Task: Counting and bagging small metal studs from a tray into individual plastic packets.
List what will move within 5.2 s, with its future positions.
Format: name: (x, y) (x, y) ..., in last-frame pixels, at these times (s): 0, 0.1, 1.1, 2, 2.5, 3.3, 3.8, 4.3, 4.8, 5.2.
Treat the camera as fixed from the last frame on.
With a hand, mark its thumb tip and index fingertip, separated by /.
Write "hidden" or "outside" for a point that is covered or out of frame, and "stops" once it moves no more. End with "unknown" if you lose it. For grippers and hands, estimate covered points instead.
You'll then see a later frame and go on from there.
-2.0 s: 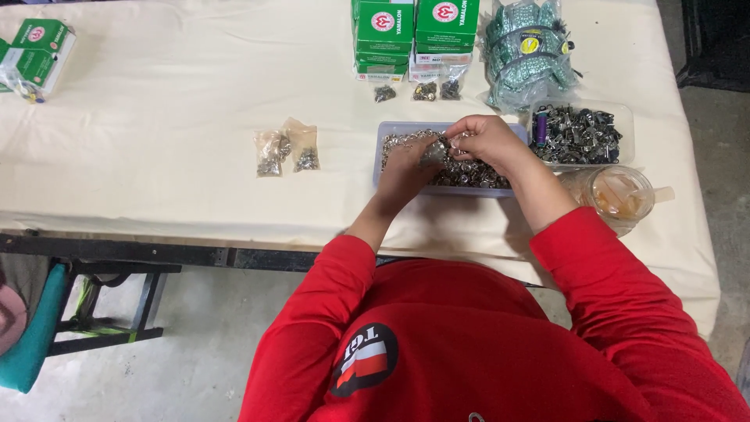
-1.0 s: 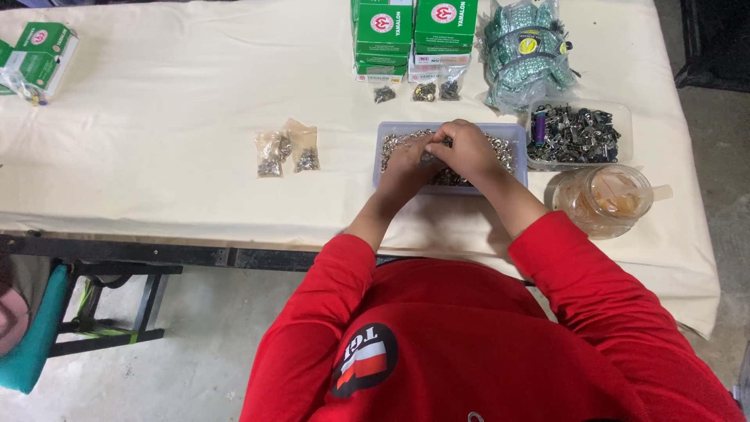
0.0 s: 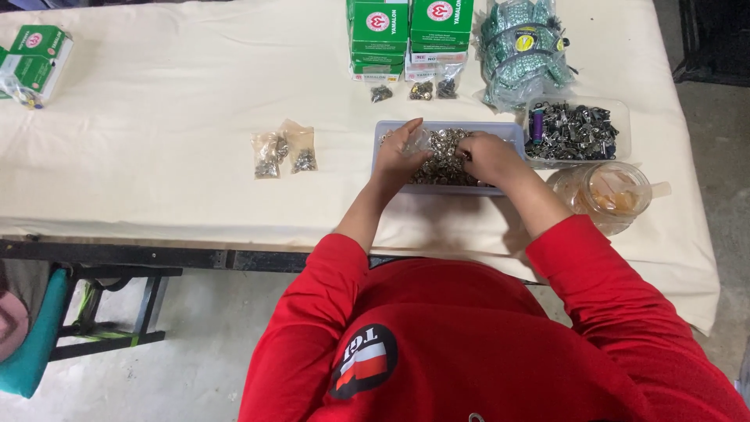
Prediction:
handful of small metal studs: hidden hidden hidden (473, 153) (476, 148) (478, 145) (450, 143) (459, 138) (451, 141) (459, 138)
left hand: (431, 154)/(421, 119) (430, 157)/(422, 124) (436, 167)/(434, 135) (429, 158)/(422, 124) (429, 160)/(423, 129) (433, 162)/(428, 131) stops
right hand: (467, 163)/(459, 155) (471, 156)/(460, 150) (439, 163)/(431, 164) (473, 162)/(468, 154) (475, 152)/(469, 138) (472, 141)/(470, 131) (444, 143)/(439, 133) (456, 132)/(451, 123) (445, 138)/(439, 128) (454, 138)/(447, 125)

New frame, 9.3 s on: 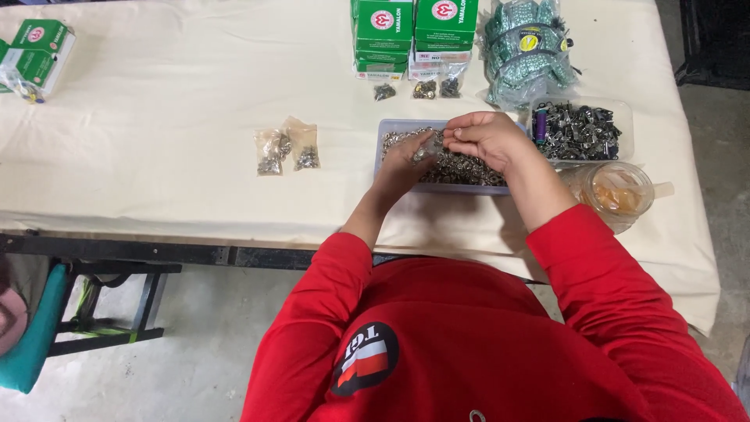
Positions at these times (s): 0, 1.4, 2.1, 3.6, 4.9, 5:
right hand: (455, 135)/(449, 125) (452, 138)/(442, 123) (466, 171)/(458, 157) (450, 140)/(444, 129) (439, 138)/(436, 137) (436, 134)/(434, 135)

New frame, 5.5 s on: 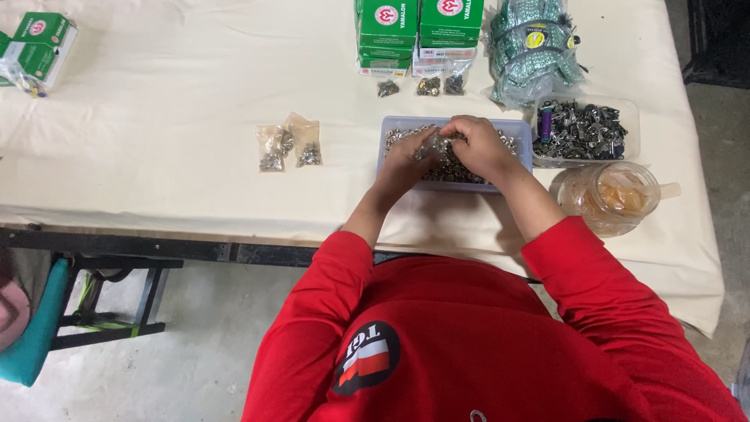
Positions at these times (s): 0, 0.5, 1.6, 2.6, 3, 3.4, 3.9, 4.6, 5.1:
small clear plastic zip bag: (431, 147) (439, 141) (273, 147) stops
small clear plastic zip bag: hidden hidden hidden (587, 145) (461, 180) (457, 177) (437, 226) (443, 231) (445, 227)
left hand: (435, 154)/(436, 125) (459, 163)/(442, 113) (275, 163)/(258, 141) (440, 177)/(442, 151) (456, 175)/(463, 179) (453, 181)/(447, 180) (443, 192)/(457, 200) (449, 236)/(459, 221) (450, 242)/(460, 219)
right hand: (452, 139)/(440, 133) (448, 130)/(446, 127) (641, 188)/(668, 149) (614, 141)/(611, 146) (477, 185)/(477, 176) (472, 183)/(466, 171) (448, 215)/(446, 208) (451, 242)/(454, 251) (452, 221)/(450, 240)

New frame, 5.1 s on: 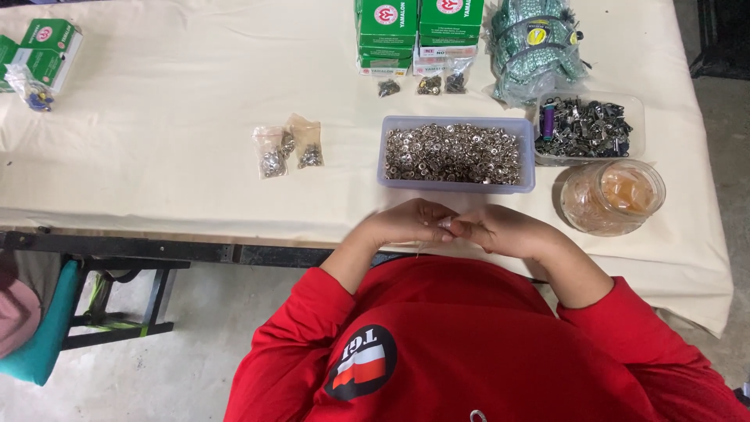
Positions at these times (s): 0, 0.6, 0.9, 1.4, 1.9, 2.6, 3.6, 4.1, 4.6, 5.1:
small clear plastic zip bag: (445, 227) (415, 137) (423, 143) (431, 148) stops
handful of small metal studs: hidden hidden (492, 145) (477, 143) (458, 133) (449, 137) (450, 141) (460, 136) (452, 137) (459, 132)
left hand: (450, 242)/(460, 219) (428, 142)/(417, 114) (434, 153)/(428, 125) (439, 159)/(435, 132) stops
right hand: (451, 221)/(451, 240) (479, 177)/(478, 151) (486, 152)/(484, 142) (480, 147)/(476, 132) (457, 136)/(454, 121) (449, 135)/(445, 124) (451, 141)/(444, 128) (460, 132)/(452, 122) (448, 143)/(440, 131) (462, 133)/(458, 119)

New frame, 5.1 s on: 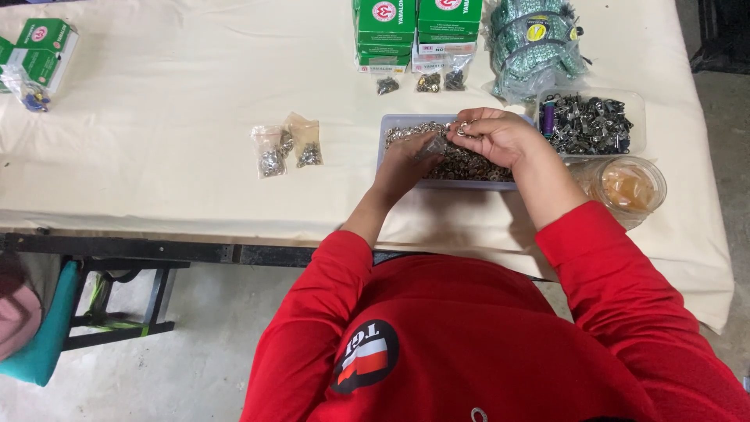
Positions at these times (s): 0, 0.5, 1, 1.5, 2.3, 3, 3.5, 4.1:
handful of small metal studs: (459, 129) (457, 129) (461, 131) (447, 137) (472, 136) (453, 138) (477, 134) (473, 132)
right hand: (463, 130)/(459, 116) (445, 137)/(443, 127) (463, 129)/(457, 118) (447, 138)/(439, 127) (470, 126)/(457, 119) (450, 133)/(444, 123) (479, 136)/(469, 119) (476, 123)/(467, 116)

